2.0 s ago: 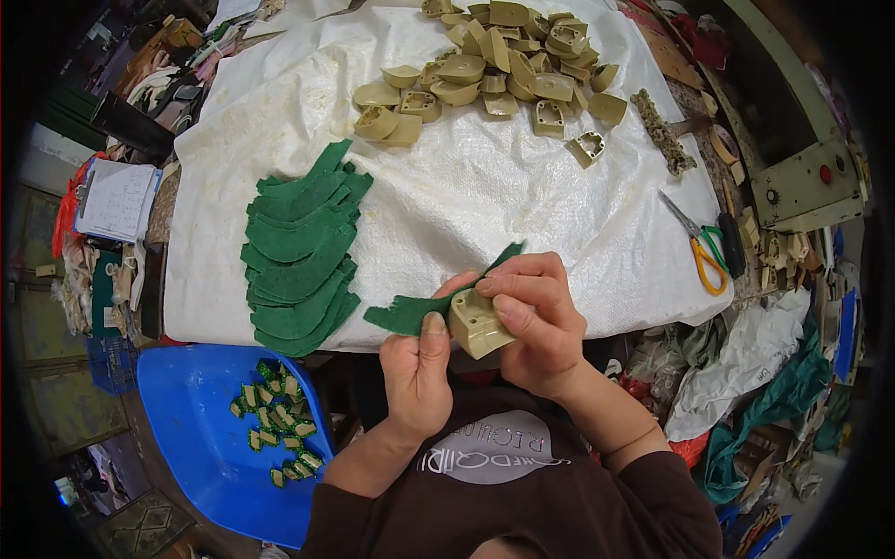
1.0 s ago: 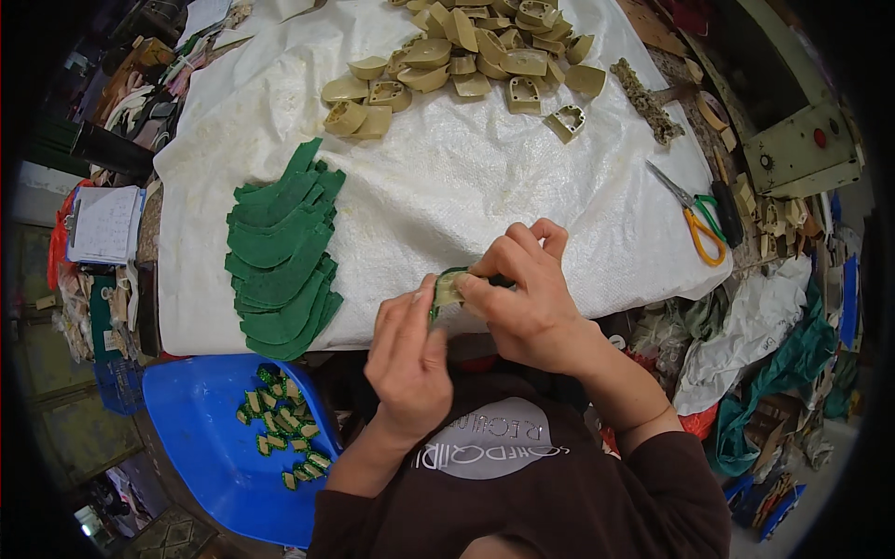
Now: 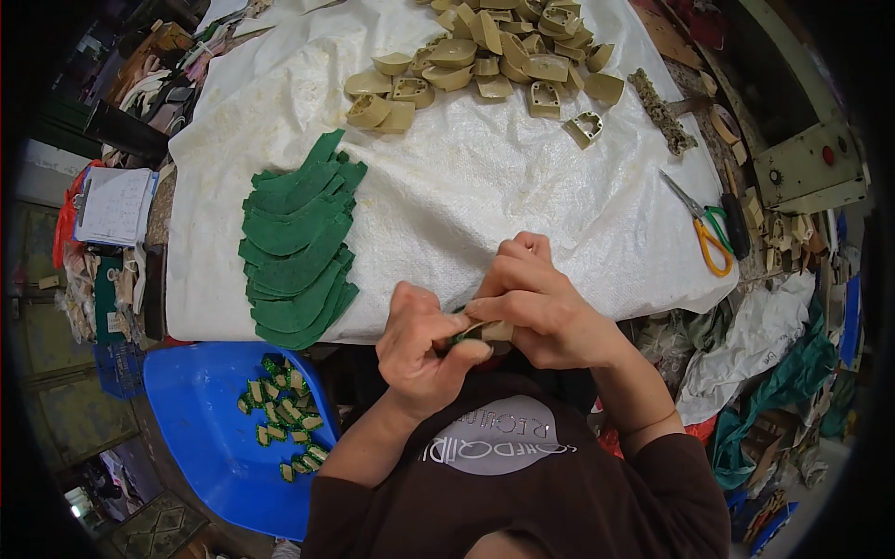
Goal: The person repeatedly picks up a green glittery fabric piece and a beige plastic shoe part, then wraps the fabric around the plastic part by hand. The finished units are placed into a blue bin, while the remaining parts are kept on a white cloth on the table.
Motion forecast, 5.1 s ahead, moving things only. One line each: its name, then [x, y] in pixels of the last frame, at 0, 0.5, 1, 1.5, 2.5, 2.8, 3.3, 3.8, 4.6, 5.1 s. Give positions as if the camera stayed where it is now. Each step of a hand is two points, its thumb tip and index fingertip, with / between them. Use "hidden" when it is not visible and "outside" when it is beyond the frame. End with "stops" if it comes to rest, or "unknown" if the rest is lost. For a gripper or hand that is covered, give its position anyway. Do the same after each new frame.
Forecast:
green glitter fabric strip: [456, 330] [437, 260] [478, 296] [479, 290] [494, 298] [500, 295] [491, 274] [466, 300] [456, 283] [450, 264]
beige plastic shoe heel: [487, 333] [442, 293] [490, 319] [489, 307] [486, 302] [491, 303] [491, 298] [486, 321] [471, 318] [460, 296]
left hand: [484, 327]/[464, 329] [437, 315]/[431, 315] [477, 336]/[482, 339] [478, 325]/[479, 332] [490, 312]/[472, 306] [492, 315]/[475, 305] [489, 325]/[489, 319] [466, 313]/[464, 256] [444, 299]/[442, 240] [371, 299]/[426, 229]
right hand: [509, 326]/[475, 318] [503, 316]/[507, 279] [533, 300]/[499, 291] [528, 318]/[494, 285] [506, 306]/[497, 288] [504, 307]/[502, 289] [518, 314]/[498, 236] [485, 353]/[488, 275] [489, 319]/[458, 281] [530, 277]/[459, 246]

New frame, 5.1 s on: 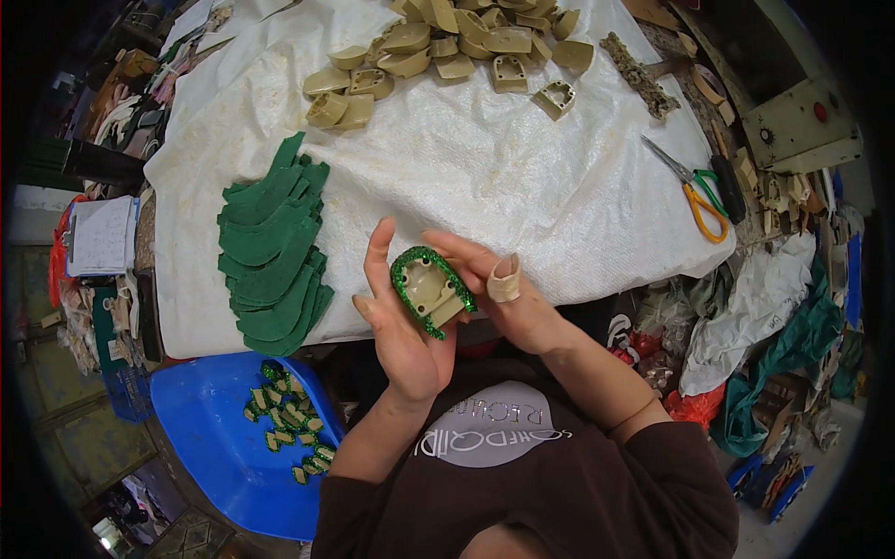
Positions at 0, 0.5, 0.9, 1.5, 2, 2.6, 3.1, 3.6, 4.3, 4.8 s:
green glitter fabric strip: [415, 257] [464, 260] [457, 330] [480, 316] [448, 257] [439, 259] [271, 396] hidden hidden hidden
beige plastic shoe heel: [429, 289] [450, 286] [457, 311] [462, 301] [452, 290] [426, 291] [274, 403] hidden hidden hidden
green glitter fabric strip: [278, 277] [278, 277] [278, 277] [278, 277] [278, 277] [278, 277] [278, 277] [276, 278] [387, 244] [404, 241]
left hand: [337, 303]/[391, 223] [476, 313]/[435, 255] [453, 332]/[452, 274] [481, 308]/[443, 287] [472, 289]/[432, 280] [456, 294]/[403, 281] [278, 402]/[251, 406] [281, 323]/[250, 299] [372, 256]/[396, 218] [403, 258]/[407, 218]
right hand: [498, 264]/[426, 236] [479, 297]/[461, 246] [473, 285]/[470, 285] [480, 261]/[452, 260] [462, 266]/[439, 238] [445, 281]/[423, 236] [368, 257]/[317, 244] [353, 229]/[322, 226] [561, 117]/[560, 90] [574, 96]/[571, 72]

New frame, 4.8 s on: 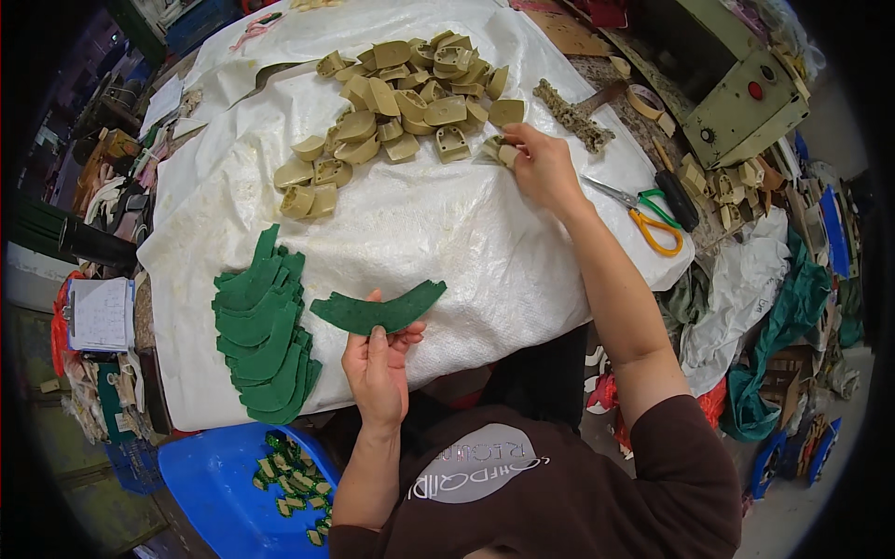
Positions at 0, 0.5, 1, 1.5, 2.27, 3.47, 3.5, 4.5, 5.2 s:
green glitter fabric strip: [378, 313] [377, 316] [380, 324] [381, 345] [402, 339] [409, 351] [406, 350] [423, 344] [430, 351]
beige plastic shoe heel: [499, 150] [528, 128] [437, 323] [418, 360] [420, 344] [433, 363] [430, 362] [438, 357] [439, 368]
left hand: [378, 329]/[377, 292] [372, 330]/[380, 293] [358, 338]/[381, 301] [374, 360]/[397, 317] [377, 360]/[383, 344] [434, 371]/[418, 367] [430, 370]/[416, 367] [440, 376]/[441, 382] [430, 382]/[427, 387]
right hand: [513, 152]/[507, 129] [527, 127]/[530, 112] [450, 333]/[446, 299] [436, 347]/[419, 348] [446, 355]/[423, 344] [446, 374]/[427, 360] [444, 373]/[428, 357] [468, 353]/[438, 334] [454, 374]/[417, 330]

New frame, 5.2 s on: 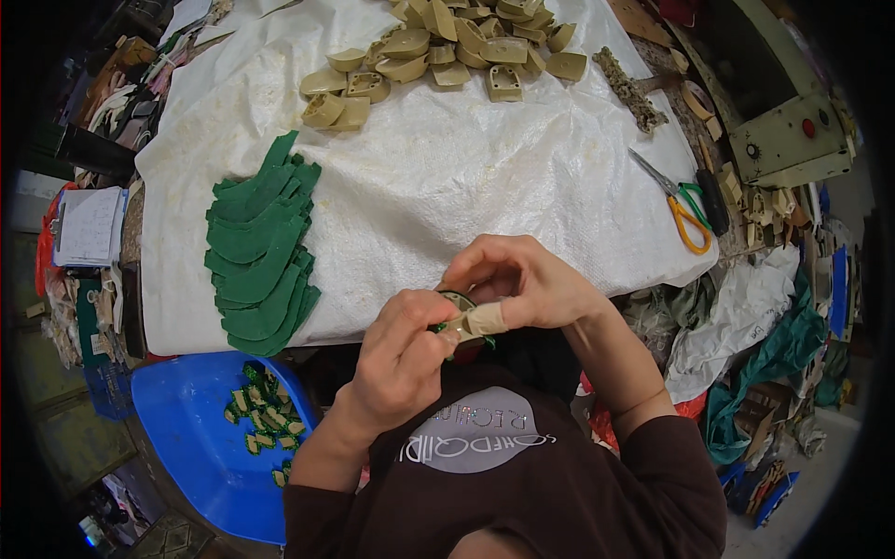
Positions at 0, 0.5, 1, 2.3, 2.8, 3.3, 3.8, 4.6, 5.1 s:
green glitter fabric strip: [452, 295] [454, 279] [449, 293] [441, 325] [424, 292] [418, 290] [436, 288] [441, 335] [466, 329]
beige plastic shoe heel: [459, 316] [456, 292] [462, 291] [468, 345] [444, 325] [444, 318] [441, 302] [439, 314] [451, 314]
left hand: [445, 330]/[445, 336] [451, 301]/[436, 288] [462, 293]/[443, 284] [439, 343]/[436, 251] [407, 303]/[401, 245] [432, 328]/[390, 247] [479, 357]/[393, 244] [449, 322]/[433, 275] [473, 309]/[432, 292]
right hand: [473, 326]/[439, 270] [464, 287]/[460, 269] [461, 288]/[472, 277] [444, 314]/[425, 313] [449, 313]/[412, 277] [457, 298]/[413, 270] [442, 309]/[440, 251] [452, 282]/[444, 281] [467, 272]/[441, 272]

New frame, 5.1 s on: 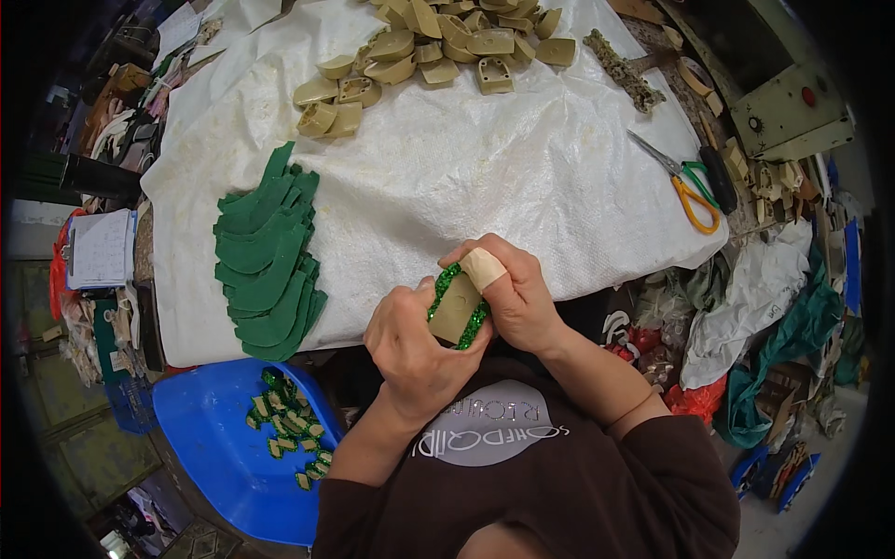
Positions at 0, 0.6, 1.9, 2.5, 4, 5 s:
green glitter fabric strip: [470, 323] [447, 265] hidden hidden hidden hidden
beige plastic shoe heel: [454, 309] [442, 294] hidden hidden hidden hidden
green glitter fabric strip: [271, 286] [271, 286] [265, 238] [430, 244] [376, 268] [401, 270]
beige plastic shoe heel: [494, 75] [494, 75] [494, 75] [495, 84] [506, 253] [431, 292]
left hand: [477, 303]/[433, 289] [452, 287]/[415, 280] [317, 317]/[277, 276] [425, 250]/[442, 213] [366, 276]/[389, 239] [393, 310]/[397, 258]
right hand: [467, 266]/[442, 268] [456, 288]/[431, 250] [377, 216]/[330, 205] [513, 90]/[488, 67] [522, 260]/[513, 217] [457, 287]/[435, 267]

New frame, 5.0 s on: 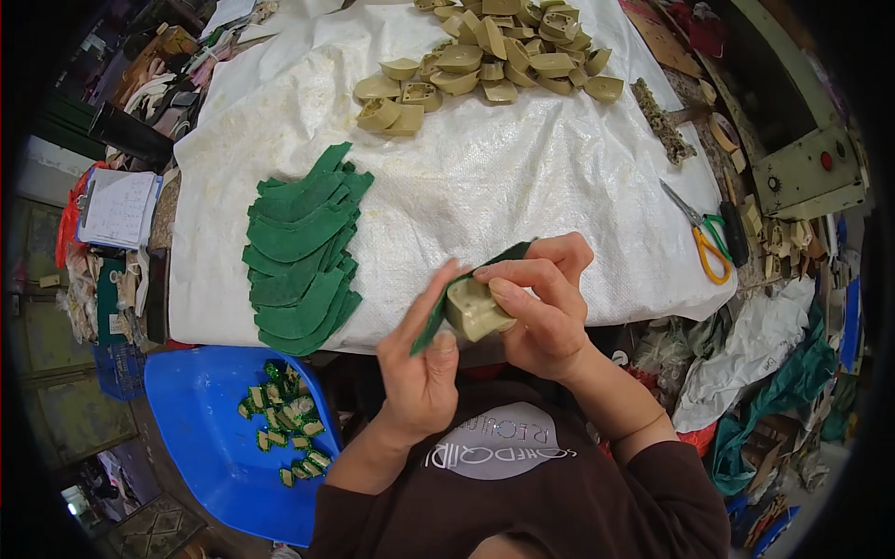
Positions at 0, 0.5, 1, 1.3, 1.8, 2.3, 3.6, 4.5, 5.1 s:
green glitter fabric strip: [453, 284] [471, 283] [459, 321] [454, 303] [446, 272] [502, 308] [503, 321] [500, 297] [501, 288]
beige plastic shoe heel: [478, 309] [480, 298] [493, 323] [486, 342] [435, 307] [530, 356] [510, 336] [505, 309] [522, 303]
left hand: [439, 321]/[445, 272] [447, 318]/[447, 295] [466, 323]/[454, 305] [476, 329]/[458, 327] [430, 329]/[429, 332] [489, 376]/[497, 377] [482, 348]/[477, 351] [484, 316]/[472, 309] [495, 346]/[498, 331]
right hand: [494, 307]/[487, 285] [500, 325]/[481, 308] [496, 327]/[476, 314] [493, 343]/[471, 336] [497, 337]/[505, 301] [501, 277]/[487, 286] [508, 339]/[485, 293] [501, 316]/[502, 297] [514, 340]/[492, 265]

